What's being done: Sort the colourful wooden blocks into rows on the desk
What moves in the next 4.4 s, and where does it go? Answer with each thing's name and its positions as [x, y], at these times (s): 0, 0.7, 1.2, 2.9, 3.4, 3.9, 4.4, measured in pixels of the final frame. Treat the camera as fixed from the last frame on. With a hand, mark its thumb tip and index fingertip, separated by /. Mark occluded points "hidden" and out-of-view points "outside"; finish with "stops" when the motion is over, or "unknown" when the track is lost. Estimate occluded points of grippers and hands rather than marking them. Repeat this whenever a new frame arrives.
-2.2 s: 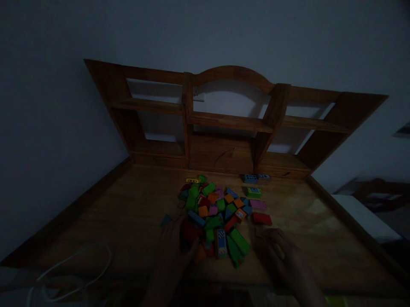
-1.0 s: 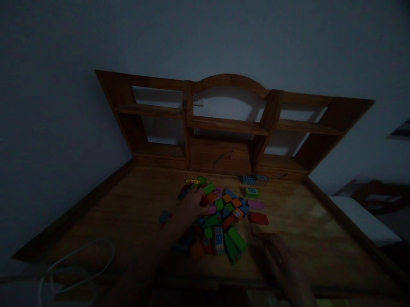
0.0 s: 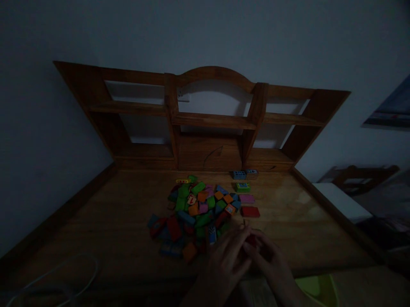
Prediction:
dark red block: [251, 242] [259, 244] stops
long yellow block: [182, 181] [182, 181] [182, 181] [268, 219] [285, 221] [303, 223] [322, 225]
left hand: [248, 260]/[251, 229] [172, 229]/[175, 216] [161, 227]/[160, 217] [210, 244]/[213, 211] [171, 225]/[171, 209] [175, 226]/[174, 210] [184, 230]/[178, 209]
right hand: [246, 244]/[243, 231] [258, 248]/[253, 236] [258, 249]/[253, 236] [271, 226]/[274, 217] unknown

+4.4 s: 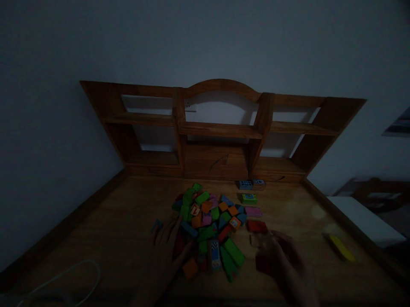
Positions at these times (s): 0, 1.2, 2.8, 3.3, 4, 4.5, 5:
short green block: [202, 198] [200, 198] [260, 200] [258, 199] [262, 200] stops
long green plank block: [234, 252] [234, 252] [234, 252] [234, 252] [233, 250] [232, 248] [271, 219]
left hand: [187, 242]/[182, 219] [188, 241]/[186, 219] [187, 242]/[186, 220] [188, 241]/[187, 220] [188, 242]/[186, 220] [203, 243]/[213, 228] [210, 235]/[214, 224]
right hand: [275, 241]/[274, 233] [208, 200]/[198, 195] [260, 192]/[259, 187] [256, 194]/[251, 191] [236, 261]/[234, 238] [242, 262]/[237, 242] [273, 227]/[272, 213]

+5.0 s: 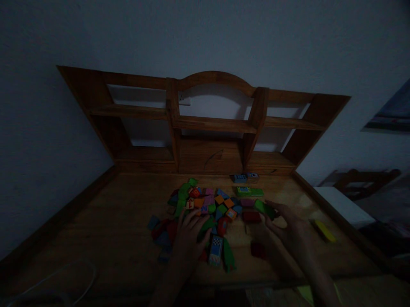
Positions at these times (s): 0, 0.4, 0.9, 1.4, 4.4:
long green plank block: [265, 209] [264, 191] [258, 191] stops
green triangular block: [207, 227] [194, 220] [194, 219] [193, 219] [271, 192]
left hand: [207, 227]/[211, 216] [196, 224]/[194, 209] stops
right hand: [266, 216]/[265, 203] [269, 196]/[264, 189] [263, 196]/[256, 188] [262, 195]/[255, 187] [273, 195]/[270, 180]

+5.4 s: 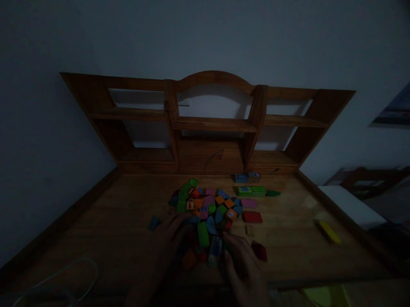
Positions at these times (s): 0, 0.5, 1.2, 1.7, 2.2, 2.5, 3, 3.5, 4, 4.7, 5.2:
plain blue rectangular block: [191, 220] [231, 168] [240, 174] [243, 175] [242, 175] [246, 174] [246, 175] [242, 176] stops
left hand: [185, 224]/[193, 218] [231, 168]/[231, 165] [243, 174]/[240, 174] [244, 177]/[242, 175] [243, 178]/[241, 174] [252, 178]/[248, 172] [252, 179]/[247, 174] [231, 169]/[229, 161] unknown
right hand: [228, 253]/[223, 236] [277, 241]/[273, 232] [287, 237]/[282, 234] [284, 236]/[279, 233] [284, 236]/[280, 233] [285, 237]/[280, 233] [285, 237]/[279, 233] [285, 238]/[279, 234] [279, 239]/[277, 234] stops

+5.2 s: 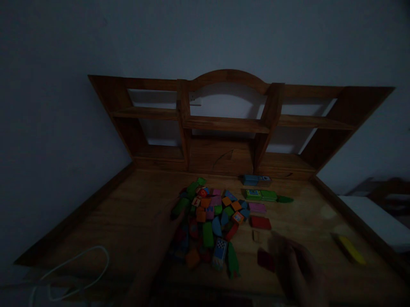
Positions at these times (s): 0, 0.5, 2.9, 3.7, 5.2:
green rectangular block: [181, 206] hidden [269, 191] stops
green rectangular block: [192, 189] [192, 189] [192, 189] [192, 189] [252, 193]
right hand: [287, 249]/[284, 243] [272, 255]/[268, 246] [268, 195]/[266, 183] [202, 185]/[190, 181] [258, 195]/[253, 188]

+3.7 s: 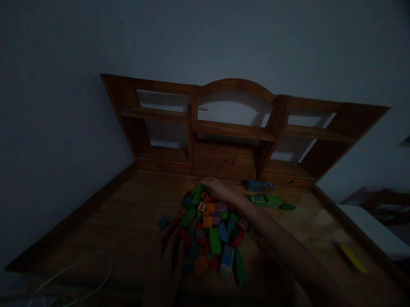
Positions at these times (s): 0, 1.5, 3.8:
green rectangular block: [197, 194] [255, 199] [261, 199]
green rectangular block: [188, 218] [188, 218] [181, 209]
left hand: [179, 245]/[181, 227] [178, 251]/[182, 234] [185, 209]/[181, 203]
right hand: [206, 190]/[195, 185] [262, 201]/[256, 194] [235, 255]/[235, 235]

